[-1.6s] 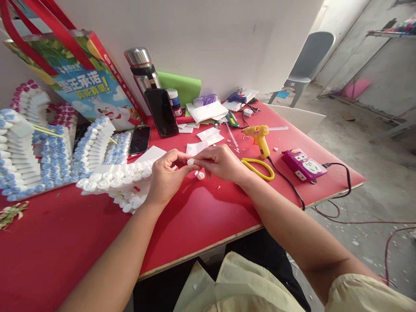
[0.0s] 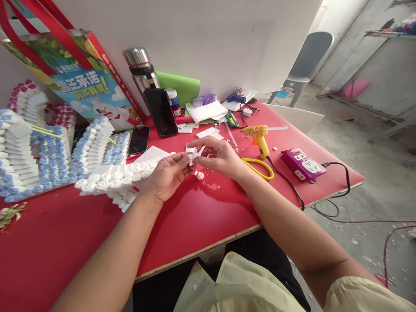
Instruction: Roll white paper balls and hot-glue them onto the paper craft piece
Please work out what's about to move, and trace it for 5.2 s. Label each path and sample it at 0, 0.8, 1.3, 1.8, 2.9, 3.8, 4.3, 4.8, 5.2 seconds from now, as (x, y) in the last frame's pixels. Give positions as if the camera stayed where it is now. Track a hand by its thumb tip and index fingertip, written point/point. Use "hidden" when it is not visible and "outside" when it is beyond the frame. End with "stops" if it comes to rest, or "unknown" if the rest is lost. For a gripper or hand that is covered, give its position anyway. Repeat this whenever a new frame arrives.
right hand: (198, 159)/(190, 149) (206, 161)/(202, 162) (207, 156)/(201, 157) (198, 161)/(201, 164) (197, 159)/(196, 165) (196, 157)/(198, 165) (191, 159)/(190, 161) (192, 157)/(192, 158) (193, 155)/(194, 158)

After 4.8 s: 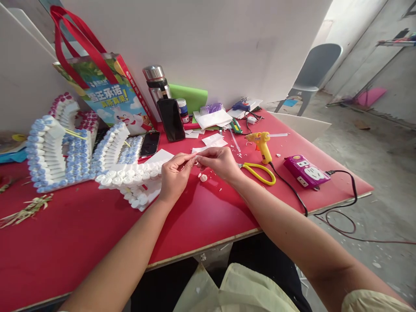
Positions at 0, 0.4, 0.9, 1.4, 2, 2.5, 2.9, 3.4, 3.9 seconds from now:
small rolled white paper piece: (196, 159) (196, 159) (196, 157) (197, 155) (197, 154) (193, 158) (190, 159) (185, 154) (191, 153)
yellow hot glue gun: (261, 141) (261, 141) (261, 141) (261, 141) (261, 141) (261, 141) (265, 137) (230, 139) (225, 150)
left hand: (196, 159)/(199, 154) (200, 162)/(202, 154) (194, 158)/(194, 159) (197, 160)/(198, 156) (197, 158)/(197, 155) (194, 158)/(195, 156) (188, 157)/(191, 158) (185, 157)/(188, 156) (192, 158)/(194, 157)
right hand: (196, 159)/(196, 160) (197, 158)/(197, 161) (203, 144)/(203, 153) (200, 157)/(197, 157) (205, 154)/(202, 155) (258, 151)/(269, 153) (258, 145)/(259, 150) (225, 149)/(224, 157) (221, 164)/(225, 171)

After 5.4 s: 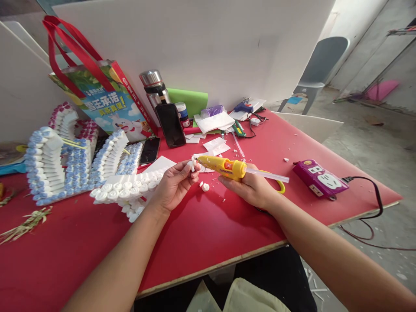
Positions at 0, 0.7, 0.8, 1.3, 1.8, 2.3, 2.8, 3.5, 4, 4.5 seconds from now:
yellow hot glue gun: (226, 167) (230, 165) (234, 164) (223, 169) (223, 169) (224, 169) (226, 166) (264, 145) (267, 146) (263, 150)
right hand: (222, 179)/(230, 186) (224, 176)/(238, 186) (226, 176)/(237, 185) (220, 181)/(230, 187) (220, 180)/(227, 186) (220, 180)/(230, 186) (222, 177)/(236, 185) (256, 149)/(268, 157) (260, 155)/(270, 157) (277, 170)/(275, 157)

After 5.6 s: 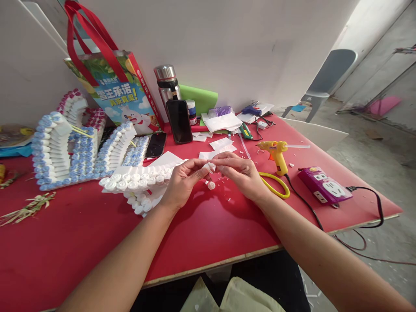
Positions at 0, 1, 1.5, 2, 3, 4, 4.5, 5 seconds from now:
left hand: (209, 168)/(212, 165) (210, 167)/(212, 166) (210, 168)/(210, 167) (210, 168)/(209, 168) (212, 174)/(206, 174) (211, 170)/(205, 178) (209, 166)/(202, 176) (209, 166)/(206, 174)
right hand: (220, 167)/(209, 164) (219, 169)/(208, 165) (220, 171)/(207, 166) (220, 175)/(206, 168) (216, 180)/(208, 172) (213, 179)/(211, 178) (211, 180)/(203, 171) (208, 185)/(200, 170)

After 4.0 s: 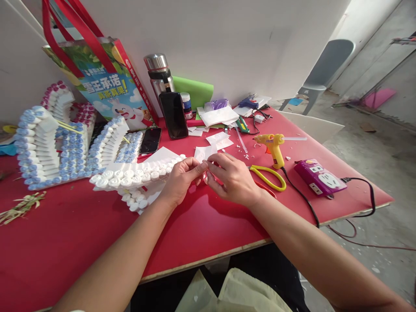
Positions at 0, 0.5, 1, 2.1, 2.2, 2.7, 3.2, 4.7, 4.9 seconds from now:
left hand: (207, 165)/(201, 173) (205, 160)/(198, 172) (205, 161)/(202, 169) (208, 168)/(207, 158) (206, 166)/(208, 157) (202, 159)/(206, 155) (205, 160)/(210, 160) (201, 158)/(204, 159) (202, 159)/(205, 161)
right hand: (209, 174)/(207, 173) (207, 175)/(199, 166) (203, 180)/(195, 165) (209, 164)/(210, 163) (209, 164)/(210, 162) (208, 163)/(209, 161) (210, 160)/(212, 162) (217, 160)/(207, 155) (215, 163)/(203, 155)

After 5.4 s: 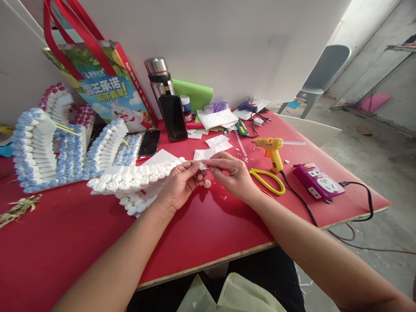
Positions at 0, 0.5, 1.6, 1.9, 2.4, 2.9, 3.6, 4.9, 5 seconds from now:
left hand: (202, 163)/(204, 167) (203, 163)/(203, 171) (204, 163)/(202, 174) (204, 162)/(202, 174) (206, 163)/(199, 175) (201, 158)/(198, 171) (199, 157)/(201, 171) (209, 168)/(208, 166) (208, 167)/(207, 166)
right hand: (214, 169)/(201, 164) (213, 170)/(201, 167) (211, 175)/(204, 171) (212, 175)/(205, 173) (212, 175)/(208, 176) (217, 163)/(222, 162) (220, 158)/(216, 160) (213, 163)/(215, 165) (216, 160)/(219, 164)

